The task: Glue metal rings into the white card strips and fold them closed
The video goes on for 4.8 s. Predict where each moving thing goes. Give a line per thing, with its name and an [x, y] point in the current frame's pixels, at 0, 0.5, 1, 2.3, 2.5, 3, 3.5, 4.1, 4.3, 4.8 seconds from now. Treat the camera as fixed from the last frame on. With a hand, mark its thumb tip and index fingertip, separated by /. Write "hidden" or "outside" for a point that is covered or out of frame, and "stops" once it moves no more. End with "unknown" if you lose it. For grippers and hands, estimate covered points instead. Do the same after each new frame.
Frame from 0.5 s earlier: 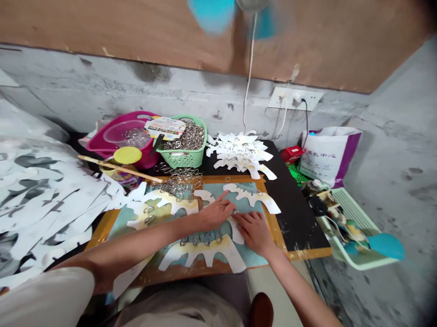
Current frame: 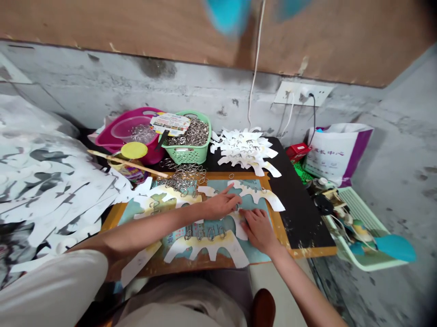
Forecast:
white notched card strip with rings: [231, 211] [232, 210] [231, 210] [235, 204] [234, 204] [235, 188] [219, 183] [211, 189] stops
left hand: [234, 207]/[240, 207] [229, 209]/[236, 210] [234, 207]/[234, 211] [235, 205]/[234, 200] [238, 206]/[235, 208] [224, 187]/[228, 181] [229, 184]/[228, 191] [221, 204]/[217, 191] [219, 200]/[219, 190] [215, 183]/[218, 191]
right hand: [243, 222]/[238, 211] [243, 219]/[239, 215] [242, 214]/[240, 214] [240, 203]/[247, 194] [244, 203]/[250, 188] [246, 191]/[255, 178] [234, 188]/[250, 172] [217, 190]/[222, 198] [226, 185]/[222, 194] [225, 194]/[225, 203]

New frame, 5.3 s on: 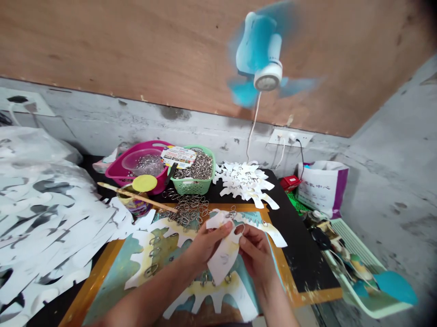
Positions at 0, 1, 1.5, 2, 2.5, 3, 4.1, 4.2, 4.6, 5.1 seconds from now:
white notched card strip with rings: [227, 236] [235, 232] [231, 225] [232, 225] [233, 225] [235, 222] [231, 224] [234, 225] [233, 219] [229, 218]
left hand: [231, 224]/[229, 231] [247, 233]/[235, 244] [241, 224]/[234, 235] [243, 229]/[237, 232] [239, 222]/[235, 233] [241, 218]/[230, 233] [242, 242]/[233, 229] [237, 240]/[230, 228] [239, 229]/[216, 237] unknown
right hand: [242, 239]/[236, 239] [247, 225]/[245, 237] [242, 233]/[242, 235] [239, 231]/[240, 233] [258, 224]/[245, 224] [246, 226]/[256, 218] [238, 219]/[238, 223] [239, 220]/[240, 225] [249, 221]/[242, 220] [242, 228]/[241, 235]

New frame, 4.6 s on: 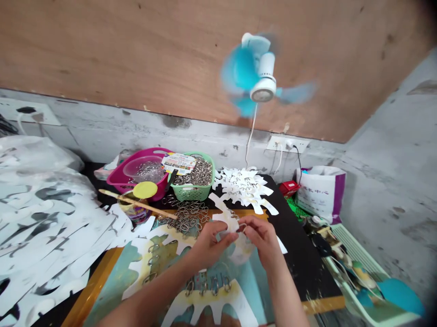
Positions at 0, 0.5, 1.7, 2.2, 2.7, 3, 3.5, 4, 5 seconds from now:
white notched card strip with rings: [232, 225] [229, 224] [240, 197] [244, 200] stops
white notched card strip with rings: [279, 243] [279, 243] [279, 243] [279, 243] [245, 238] [247, 235] [248, 236] [251, 235] [253, 234]
right hand: [247, 227]/[241, 226] [241, 234]/[240, 241] [231, 189]/[232, 186] [260, 207]/[258, 207] [260, 247]/[256, 242] [256, 246]/[251, 245] [258, 251]/[254, 253] [259, 249]/[252, 249] [261, 250]/[254, 250]

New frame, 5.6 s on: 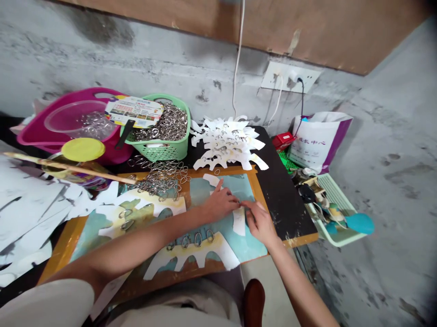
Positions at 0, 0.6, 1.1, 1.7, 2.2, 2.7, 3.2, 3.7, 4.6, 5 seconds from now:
white notched card strip with rings: [233, 198] [233, 201] [235, 205] [236, 206] [236, 201] [233, 199] [235, 200] stops
left hand: [236, 206]/[239, 208] [239, 203]/[238, 204] [230, 202]/[244, 201] [237, 201]/[245, 204] [228, 200]/[242, 198] [231, 202]/[233, 206] [229, 200]/[234, 201] [231, 202]/[240, 203] [227, 206]/[239, 202] [234, 201]/[231, 206]
right hand: [251, 213]/[242, 204] [245, 215]/[246, 200] [243, 217]/[236, 209] [245, 216]/[241, 209] [242, 217]/[235, 207] [239, 210]/[234, 204] [239, 210]/[236, 200] [239, 215]/[234, 210] [240, 212]/[238, 209] [238, 209]/[238, 210]

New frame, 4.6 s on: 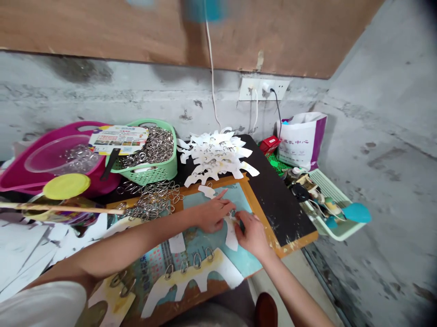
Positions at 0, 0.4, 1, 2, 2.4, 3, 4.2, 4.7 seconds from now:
white notched card strip with rings: [227, 214] [227, 215] [227, 214] [230, 206] [214, 206] [226, 231] [207, 228] [205, 241]
left hand: [223, 220]/[235, 214] [230, 213]/[228, 218] [228, 213]/[229, 218] [219, 221]/[215, 217] [232, 219]/[221, 228] [188, 250]/[217, 251] [203, 259]/[208, 248] [201, 246]/[213, 247]
right hand: [237, 223]/[235, 220] [235, 220]/[236, 221] [237, 219]/[236, 224] [238, 210]/[244, 218] [235, 230]/[242, 236] [234, 238]/[238, 249] [217, 260]/[222, 266] [230, 254]/[213, 256]

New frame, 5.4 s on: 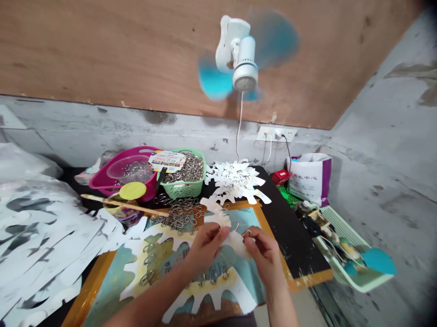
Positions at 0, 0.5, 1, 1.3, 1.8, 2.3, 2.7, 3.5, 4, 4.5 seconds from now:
white notched card strip with rings: [231, 234] [247, 234] [269, 227] stops
white glued card strip with rings: [210, 288] [210, 288] [210, 288] [210, 288] [204, 293] [192, 292] [192, 290] [198, 291] [199, 294] [197, 298]
left hand: [229, 231]/[215, 244] [229, 248]/[228, 245] [200, 228]/[210, 225] [199, 251]/[214, 239] [184, 290]/[179, 288] [186, 293]/[186, 296] [185, 291]/[190, 286] [178, 305]/[186, 288] [183, 301]/[188, 296] [178, 309]/[186, 309]
right hand: [250, 239]/[245, 243] [252, 231]/[248, 226] [240, 227]/[235, 218] [225, 238]/[226, 244] [239, 260]/[240, 272] [195, 292]/[188, 292] [195, 287]/[190, 289] [191, 297]/[188, 303] [190, 304]/[185, 311] [192, 303]/[185, 307]

